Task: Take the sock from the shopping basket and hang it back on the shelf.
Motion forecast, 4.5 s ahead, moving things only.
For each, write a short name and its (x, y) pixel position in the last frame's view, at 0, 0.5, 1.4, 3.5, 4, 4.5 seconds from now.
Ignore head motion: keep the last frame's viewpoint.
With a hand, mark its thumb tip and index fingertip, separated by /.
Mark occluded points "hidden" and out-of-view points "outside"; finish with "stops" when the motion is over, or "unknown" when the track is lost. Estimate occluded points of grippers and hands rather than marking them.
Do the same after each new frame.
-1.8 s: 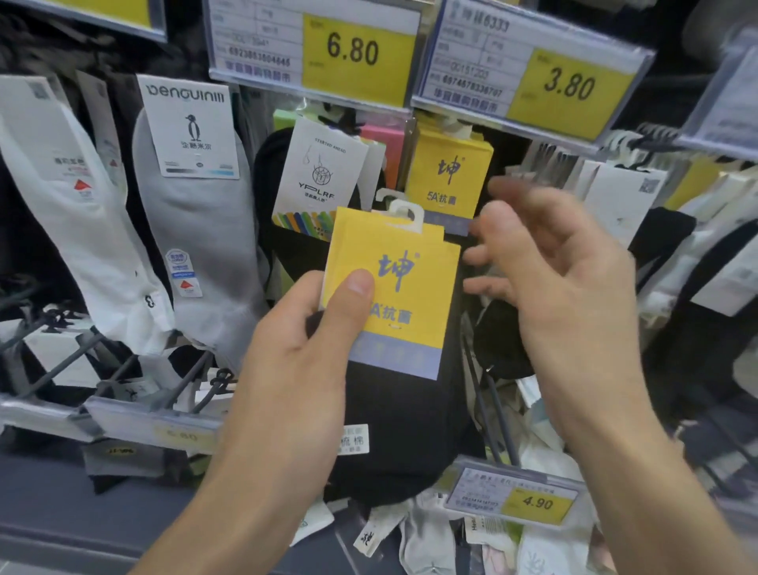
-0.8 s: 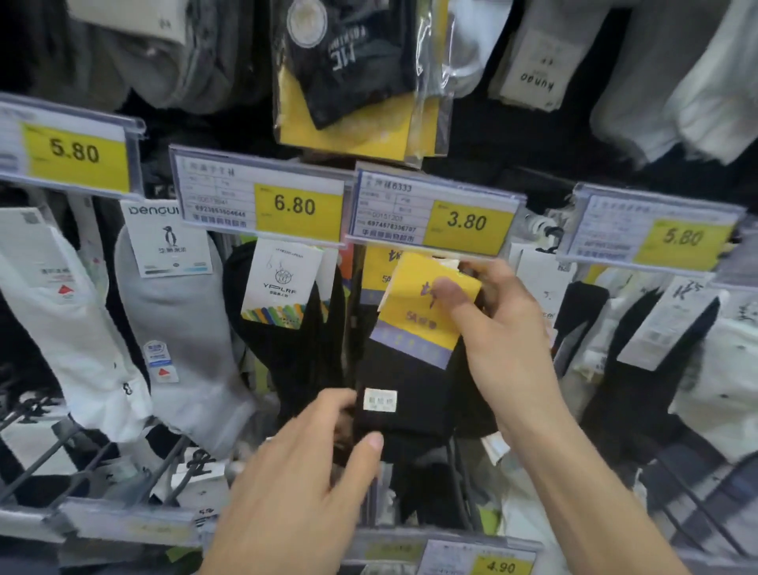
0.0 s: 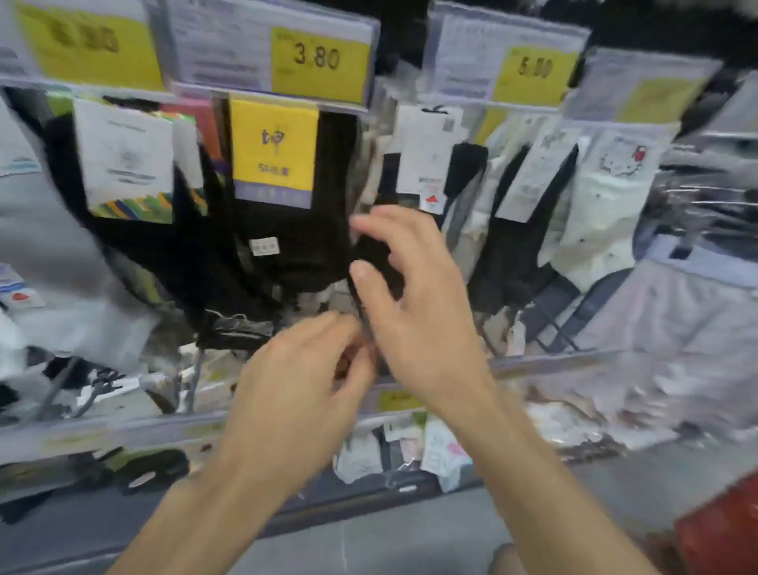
left hand: (374, 344)/(365, 361) outside outside unknown
right hand: (364, 259)/(358, 215) outside outside unknown

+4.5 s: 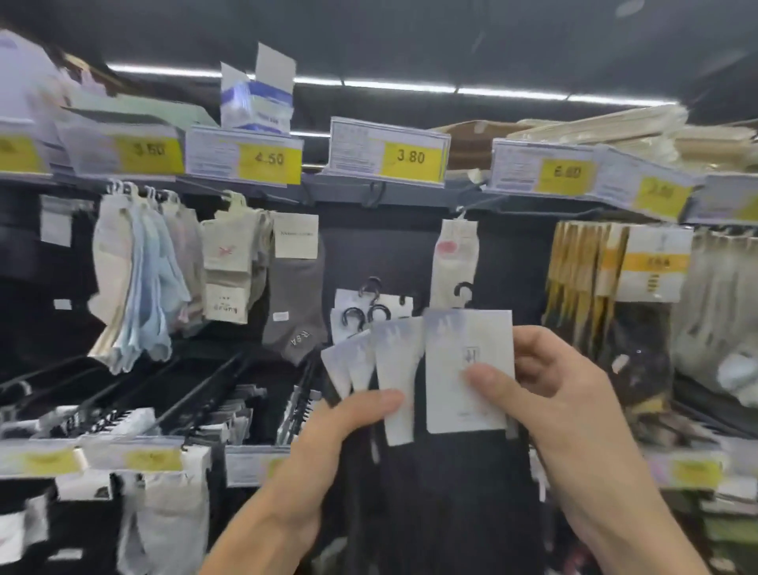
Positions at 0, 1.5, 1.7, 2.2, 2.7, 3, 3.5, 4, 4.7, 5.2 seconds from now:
black socks with white label: (468, 456) (316, 255) (316, 255) (316, 255) (316, 255) hidden hidden hidden hidden hidden
black sock pairs with white labels: hidden (334, 399) (321, 391) (338, 386) (389, 290) (386, 284) (333, 252) (333, 252) hidden hidden
bunch of dark socks with white labels: (367, 451) (289, 397) (280, 397) (290, 386) (303, 384) (306, 385) (308, 382) (384, 302) (368, 282) (368, 282)
left hand: (393, 423)/(381, 446) (331, 346)/(351, 337) (321, 321)/(334, 309) (306, 302)/(325, 295) (305, 322)/(329, 313) (306, 330)/(314, 313) (301, 326)/(309, 308) (307, 349)/(323, 339) (329, 382)/(337, 388) outside
right hand: (466, 381)/(472, 339) (385, 237)/(400, 205) (318, 321)/(328, 271) (342, 325)/(342, 281) (386, 226)/(396, 190) (379, 234)/(392, 202) (320, 290)/(317, 269) (405, 231)/(404, 207) (388, 260)/(403, 222) outside

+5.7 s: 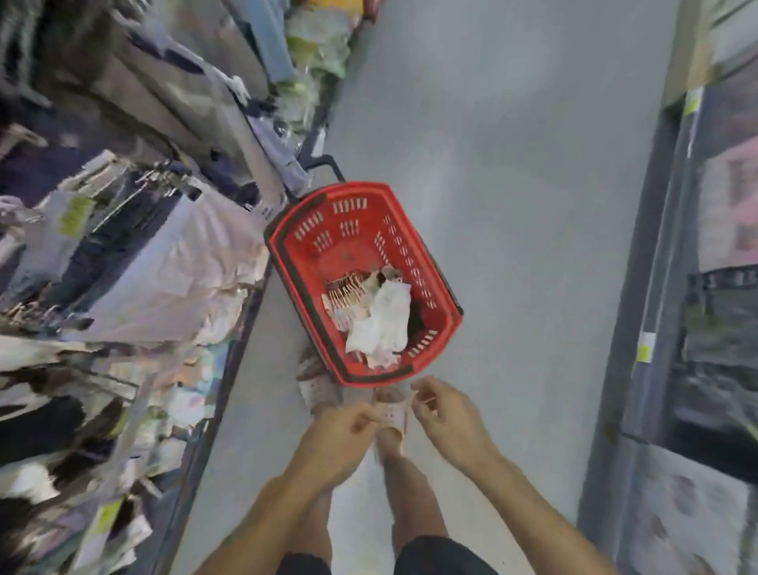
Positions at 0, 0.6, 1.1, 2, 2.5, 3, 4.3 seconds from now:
bunch of white socks with pink stickers: (383, 322) (387, 318) (354, 322) hidden hidden hidden hidden
left hand: (377, 424)/(387, 430) (381, 313)/(373, 303) (360, 316)/(359, 318) unknown
right hand: (414, 406)/(402, 395) (383, 318)/(399, 312) (349, 344)/(356, 318) unknown

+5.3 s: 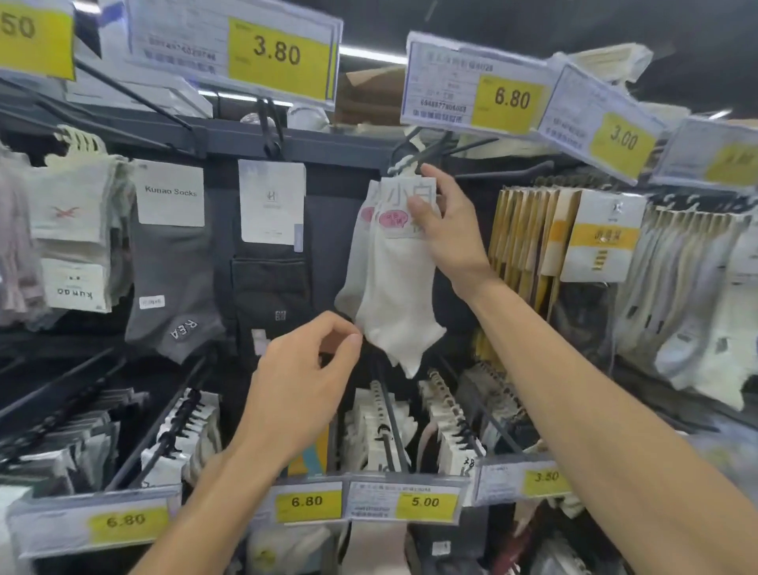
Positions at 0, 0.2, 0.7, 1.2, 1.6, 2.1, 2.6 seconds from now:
left hand: (354, 334)/(362, 342) (395, 344)/(404, 356) outside outside outside outside outside
right hand: (413, 202)/(426, 170) (424, 234)/(447, 187) outside outside outside outside outside

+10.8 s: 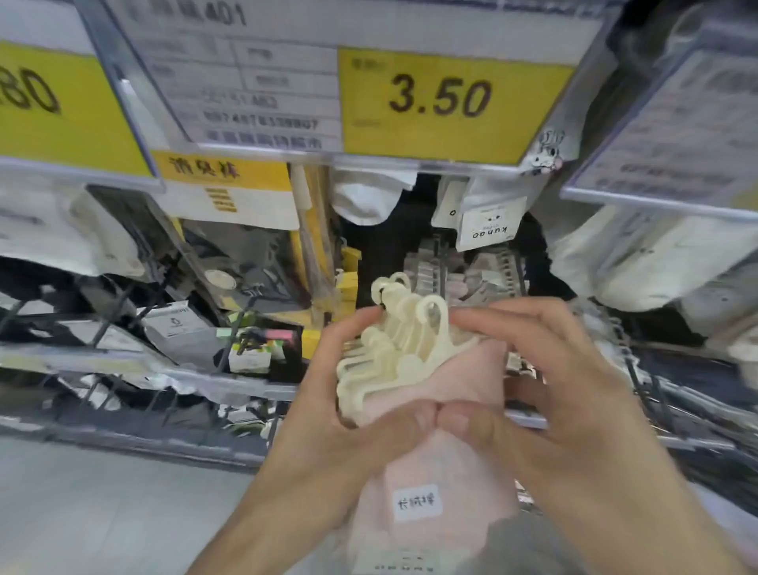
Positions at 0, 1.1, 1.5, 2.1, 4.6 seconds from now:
pink socks on cream hangers: (432, 462) hidden hidden (539, 193) hidden

